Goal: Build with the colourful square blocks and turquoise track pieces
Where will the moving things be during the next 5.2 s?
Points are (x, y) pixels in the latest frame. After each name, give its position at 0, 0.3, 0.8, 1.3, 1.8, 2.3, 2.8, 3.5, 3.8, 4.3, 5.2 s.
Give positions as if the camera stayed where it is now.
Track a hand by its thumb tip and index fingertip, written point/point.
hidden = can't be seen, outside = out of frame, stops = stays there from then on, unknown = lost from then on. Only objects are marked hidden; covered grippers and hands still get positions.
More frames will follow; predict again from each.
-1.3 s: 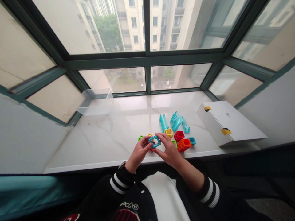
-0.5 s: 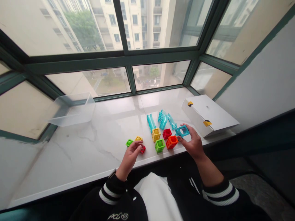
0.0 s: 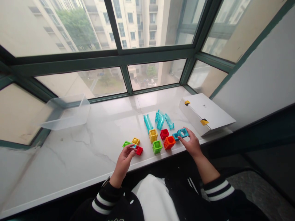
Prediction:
left hand: (134, 150)/(134, 145) (135, 150)/(135, 146) (136, 151)/(136, 147) (137, 152)/(137, 148) (138, 152)/(138, 149) (138, 152)/(138, 150) (137, 153)/(138, 151) (136, 152)/(137, 149) (135, 151)/(135, 149) (133, 152)/(134, 149) (128, 151)/(128, 143)
right hand: (179, 136)/(184, 127) (177, 136)/(181, 129) (175, 137)/(179, 130) (174, 139)/(178, 131) (174, 139)/(176, 134) (173, 139)/(176, 133) (173, 139)/(176, 133) (173, 139)/(177, 133) (174, 139)/(176, 133) (174, 139)/(176, 134) (192, 135)/(194, 128)

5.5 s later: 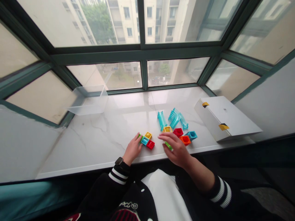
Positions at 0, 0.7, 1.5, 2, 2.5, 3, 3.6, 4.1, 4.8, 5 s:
green square block: (141, 138) (139, 144) (139, 140) (162, 140) (180, 137) (177, 138) (173, 140) stops
left hand: (141, 144)/(144, 136) (139, 147)/(141, 140) (139, 144)/(136, 136) (162, 146)/(160, 135) (169, 150)/(167, 138) (171, 149)/(169, 138) stops
right hand: (165, 145)/(157, 137) (148, 159)/(144, 145) (146, 150)/(146, 134) (165, 143)/(161, 133) (184, 140)/(180, 131) (182, 142)/(176, 134) (178, 143)/(171, 135) (176, 143)/(169, 136) stops

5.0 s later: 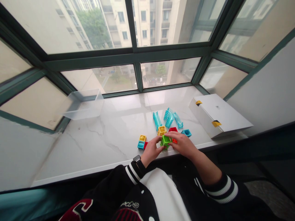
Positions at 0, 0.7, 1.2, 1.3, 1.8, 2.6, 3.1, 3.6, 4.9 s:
red square block: (146, 145) (146, 145) (146, 145) (146, 145) (146, 145) (146, 145) (146, 145) (143, 149) (135, 146)
left hand: (165, 147)/(166, 139) (160, 146)/(159, 136) (134, 145)/(133, 141) (135, 146)/(135, 142) (139, 145)/(139, 140) (138, 146)/(140, 141) (138, 146)/(141, 141) (134, 148)/(139, 143) (135, 147)/(137, 140)
right hand: (170, 142)/(164, 135) (170, 142)/(164, 135) (167, 140)/(162, 135) (161, 141)/(155, 136) (144, 158)/(141, 144) (149, 153)/(142, 143) (150, 153)/(142, 143) (149, 151)/(142, 143) (144, 150)/(140, 138)

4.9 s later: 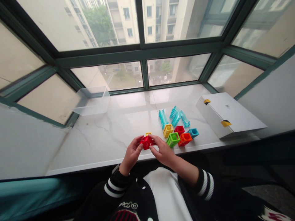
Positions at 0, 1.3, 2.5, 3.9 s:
red square block: (147, 142) (171, 136) (188, 123) (181, 126)
left hand: (142, 143)/(143, 136) (159, 139)/(159, 134) (143, 138)/(141, 135) (142, 138)/(141, 137)
right hand: (151, 147)/(147, 135) (164, 143)/(163, 129) (185, 128)/(183, 120) (180, 131)/(178, 126)

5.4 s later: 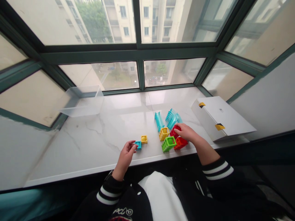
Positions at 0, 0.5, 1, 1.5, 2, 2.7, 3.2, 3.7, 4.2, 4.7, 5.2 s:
yellow square block: (144, 139) (144, 139) (144, 140) (146, 149) (146, 147) (144, 147) (144, 146) (151, 142) (165, 133) (172, 123) (167, 128)
light blue square block: (138, 145) (138, 145) (141, 145) (139, 152) (136, 149) (134, 148) stops
left hand: (136, 144)/(135, 142) (137, 147)/(136, 141) (142, 147)/(144, 139) (140, 155)/(146, 147) (138, 152)/(141, 142) (139, 145)/(141, 143) (143, 147)/(143, 143) (140, 141)/(144, 136) (160, 139)/(159, 130) (164, 136)/(162, 127) (164, 136)/(164, 129)
right hand: (175, 129)/(174, 127) (175, 131)/(169, 127) (147, 152)/(140, 142) (147, 155)/(144, 144) (147, 152)/(145, 141) (145, 155)/(144, 143) (147, 154)/(147, 140) (153, 148)/(152, 135) (169, 137)/(164, 127) (176, 126)/(172, 119) (171, 129)/(166, 123)

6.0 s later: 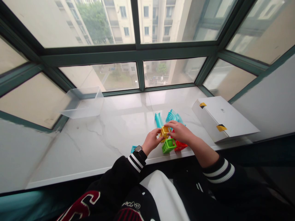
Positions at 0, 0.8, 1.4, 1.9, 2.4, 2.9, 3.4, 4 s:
light blue square block: (134, 149) (134, 149) (134, 149) (134, 149) (134, 153) (131, 149) (138, 156) (145, 155)
left hand: (165, 137)/(164, 131) (166, 137)/(165, 131) (162, 137)/(161, 130) (131, 148)/(129, 143) (137, 153)/(136, 144) (134, 148)/(131, 142) (140, 153)/(140, 141) (147, 155)/(145, 144)
right hand: (168, 133)/(163, 127) (168, 133)/(163, 127) (168, 133)/(163, 127) (169, 133)/(163, 127) (170, 129)/(165, 123) (162, 145)/(155, 141) (152, 152)/(148, 139) (153, 153)/(149, 151)

